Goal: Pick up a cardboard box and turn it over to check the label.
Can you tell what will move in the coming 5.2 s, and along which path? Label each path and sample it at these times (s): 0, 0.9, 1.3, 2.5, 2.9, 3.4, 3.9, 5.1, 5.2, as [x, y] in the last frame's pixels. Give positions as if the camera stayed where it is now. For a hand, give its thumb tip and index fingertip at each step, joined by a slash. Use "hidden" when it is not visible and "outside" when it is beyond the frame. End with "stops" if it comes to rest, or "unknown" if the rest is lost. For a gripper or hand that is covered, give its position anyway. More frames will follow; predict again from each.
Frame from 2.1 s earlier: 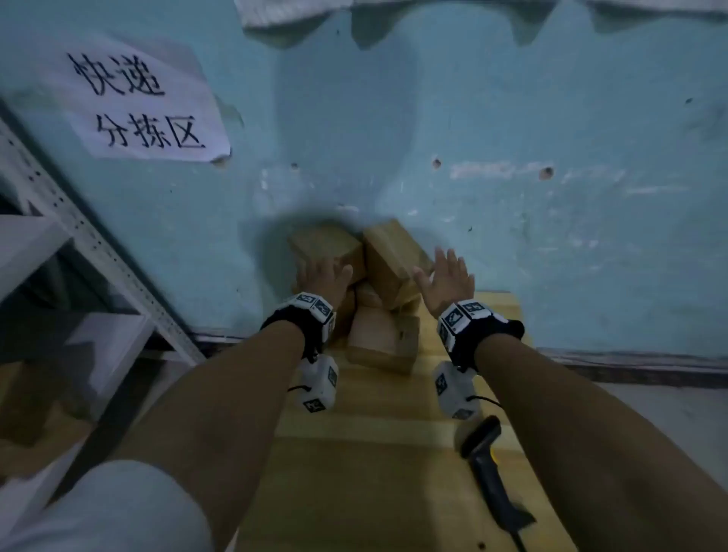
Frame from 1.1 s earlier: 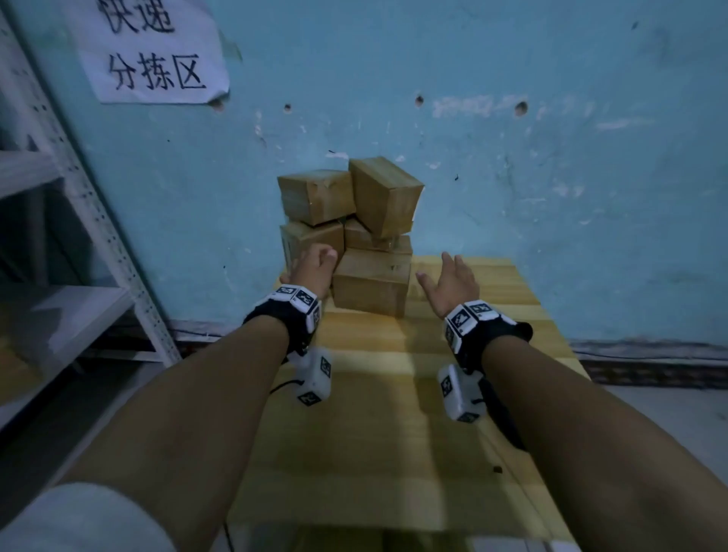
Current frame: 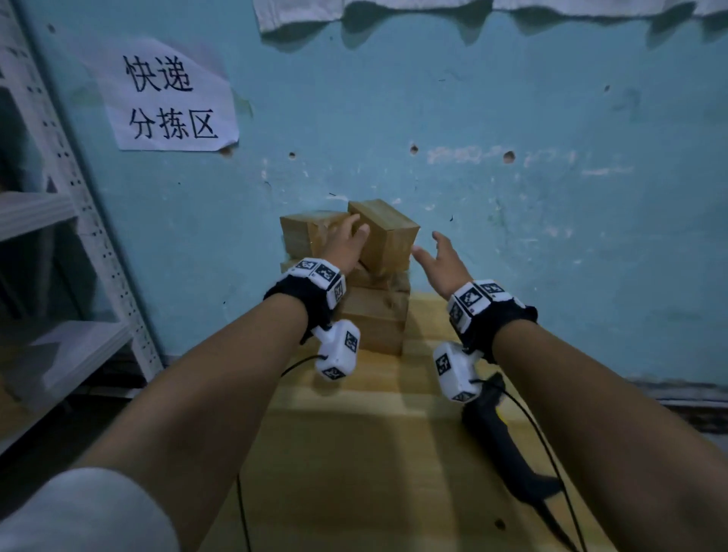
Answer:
cardboard box with yellow-marked white label: [384, 234] [383, 230] [404, 223] [358, 328] [370, 397] [361, 370] [357, 392] [348, 395] [347, 398]
left hand: [373, 224]/[361, 217] [370, 236]/[365, 229] [372, 236]/[358, 229] [349, 371]/[292, 293] [349, 438]/[306, 339] [319, 356]/[297, 327] [302, 357]/[329, 342] [316, 433]/[289, 382] [317, 442]/[291, 382]
right hand: [410, 247]/[432, 233] [380, 240]/[420, 218] [405, 226]/[449, 213] [394, 341]/[393, 338] [374, 396]/[393, 384] [395, 358]/[397, 371] [367, 378]/[376, 376] [361, 422]/[381, 386] [357, 437]/[379, 388]

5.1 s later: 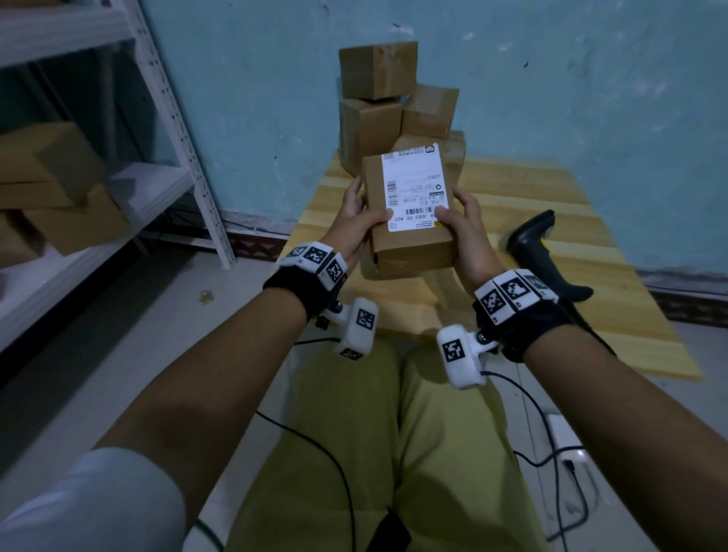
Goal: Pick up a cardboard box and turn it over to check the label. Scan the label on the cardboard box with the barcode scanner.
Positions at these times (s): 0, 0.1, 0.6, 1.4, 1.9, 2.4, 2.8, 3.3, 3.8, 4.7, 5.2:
cardboard box with yellow-marked white label: [409, 211] [409, 211] [416, 216] [422, 212] [422, 219] [416, 210] [417, 208] [416, 209] [413, 212] [413, 205] [414, 205]
black handheld barcode scanner: [541, 257] [541, 257] [541, 257] [541, 257] [541, 257] [532, 236] [522, 241] [516, 229] [464, 242] [446, 248] [441, 247]
left hand: [388, 220]/[361, 186] [389, 227]/[364, 184] [396, 225]/[363, 177] [413, 226]/[391, 170] [410, 231]/[380, 201] [406, 225]/[373, 198] [410, 225]/[374, 197] [408, 226]/[374, 200] [405, 226]/[373, 201] stops
right hand: [431, 208]/[447, 191] [429, 214]/[447, 189] [440, 235]/[468, 195] [431, 198]/[455, 136] [446, 204]/[465, 183] [512, 259]/[556, 241] [514, 266]/[543, 256] [490, 236]/[505, 229] [437, 245]/[448, 246] [419, 254]/[429, 264] [414, 251]/[423, 263]

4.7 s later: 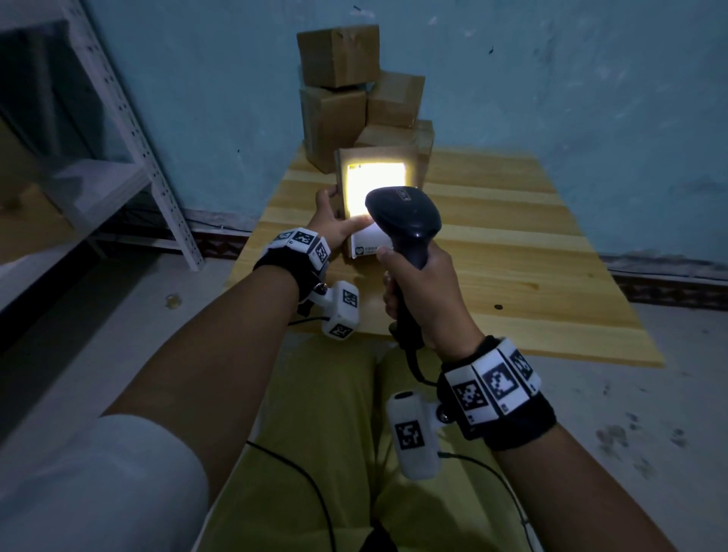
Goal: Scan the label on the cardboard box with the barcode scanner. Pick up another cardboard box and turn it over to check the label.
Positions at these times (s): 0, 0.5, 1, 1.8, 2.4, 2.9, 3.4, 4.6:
cardboard box with yellow-marked white label: [375, 199] [377, 199] [376, 199] [479, 175] [552, 201] [558, 189] stops
taped cardboard box with blue-marked white label: [392, 138] [392, 138] [392, 138] [392, 138] [392, 138] [392, 138] [392, 138] [393, 154]
black handheld barcode scanner: [407, 245] [400, 243] [410, 234] [544, 189] [617, 203] [609, 191] [630, 157] [447, 157]
left hand: [370, 220]/[336, 193] [372, 217]/[331, 195] [372, 214]/[335, 193] [478, 169]/[460, 190] [571, 208]/[546, 209] [552, 207]/[541, 200] [545, 188]/[536, 171] [360, 154]/[356, 162]
right hand: [379, 252]/[389, 262] [373, 249]/[381, 262] [384, 235]/[393, 241] [506, 191]/[506, 187] [587, 198]/[586, 200] [586, 186]/[586, 194] [592, 150]/[595, 168] [432, 161]/[434, 159]

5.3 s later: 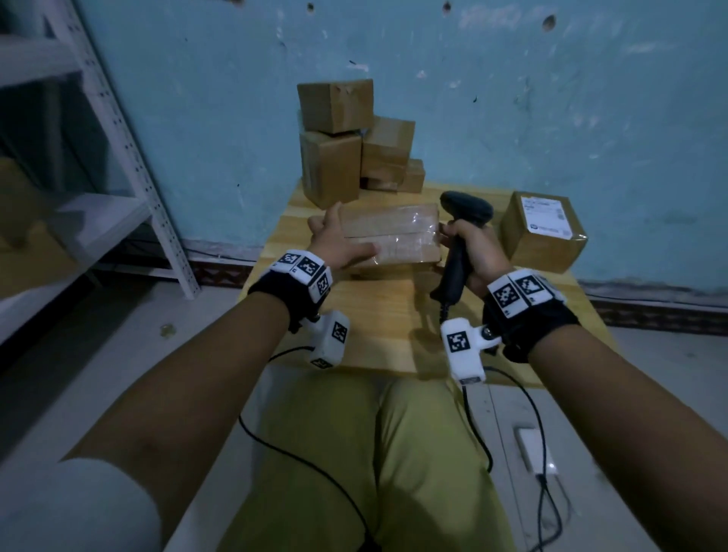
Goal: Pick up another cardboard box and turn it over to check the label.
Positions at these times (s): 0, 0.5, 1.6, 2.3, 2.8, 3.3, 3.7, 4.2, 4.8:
taped cardboard box with blue-marked white label: [390, 236] [390, 263] [360, 248] [364, 261] [368, 257] [370, 255] [363, 246] [381, 259] [385, 254]
black handheld barcode scanner: [458, 241] [461, 256] [432, 275] [433, 262] [438, 261] [439, 263] [444, 252] [446, 267] [447, 269]
left hand: [377, 246]/[338, 203] [374, 282]/[351, 223] [349, 274]/[316, 227] [319, 226]/[340, 238] [341, 231]/[345, 220] [365, 215]/[364, 212] [373, 215]/[349, 186] [363, 238]/[350, 265] [387, 244]/[374, 230]
right hand: [438, 230]/[439, 230] [443, 245]/[443, 240] [414, 264]/[414, 255] [416, 248]/[413, 245] [421, 245]/[416, 240] [423, 251]/[419, 243] [425, 241]/[420, 226] [432, 252]/[425, 254] [435, 252]/[423, 254]

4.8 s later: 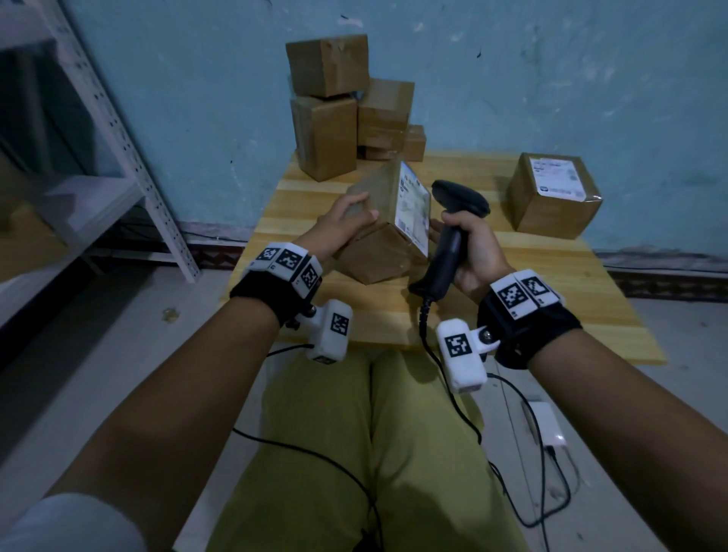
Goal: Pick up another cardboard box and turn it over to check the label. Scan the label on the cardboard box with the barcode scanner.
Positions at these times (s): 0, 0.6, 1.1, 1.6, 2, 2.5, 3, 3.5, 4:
taped cardboard box with blue-marked white label: [384, 222] [382, 209] [381, 210] [377, 210] [378, 210] [376, 208] [378, 207] [378, 204] [373, 194]
black handheld barcode scanner: [450, 233] [449, 220] [445, 218] [425, 228] [418, 251] [420, 249] [434, 250] [432, 256] [440, 237]
left hand: [385, 209]/[371, 197] [377, 237]/[337, 207] [379, 245]/[343, 205] [376, 254]/[339, 201] [375, 254]/[337, 201] [376, 254]/[336, 199] [371, 252]/[335, 196] [375, 249]/[336, 195] [371, 231]/[337, 192]
right hand: [438, 216]/[425, 218] [435, 205]/[416, 191] [429, 206]/[422, 192] [398, 232]/[409, 209] [385, 249]/[393, 231] [384, 244]/[391, 229] [394, 242]/[402, 229] [390, 247]/[403, 231] [406, 231]/[407, 209]

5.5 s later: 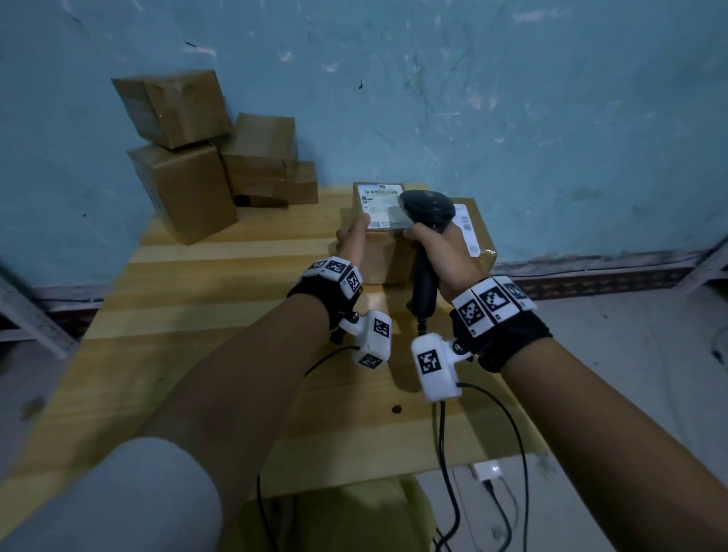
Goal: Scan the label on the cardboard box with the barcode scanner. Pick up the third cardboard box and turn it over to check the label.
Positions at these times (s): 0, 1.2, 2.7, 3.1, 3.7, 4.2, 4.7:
small taped cardboard box: [174, 108] [174, 108] [174, 108] [174, 108] [160, 92] [156, 123] [202, 299]
black handheld barcode scanner: [427, 240] [480, 247] [295, 124] [250, 71] [215, 84] [249, 130] [307, 310]
left hand: [370, 212]/[353, 230] [391, 213]/[376, 218] [111, 122]/[133, 138] [94, 56]/[85, 82] [126, 67]/[125, 82] [118, 128]/[82, 87] [237, 286]/[103, 270]
right hand: [401, 234]/[401, 222] [461, 236]/[461, 233] [263, 106]/[265, 112] [224, 50]/[227, 59] [185, 57]/[192, 71] [222, 102]/[208, 108] [279, 289]/[273, 296]

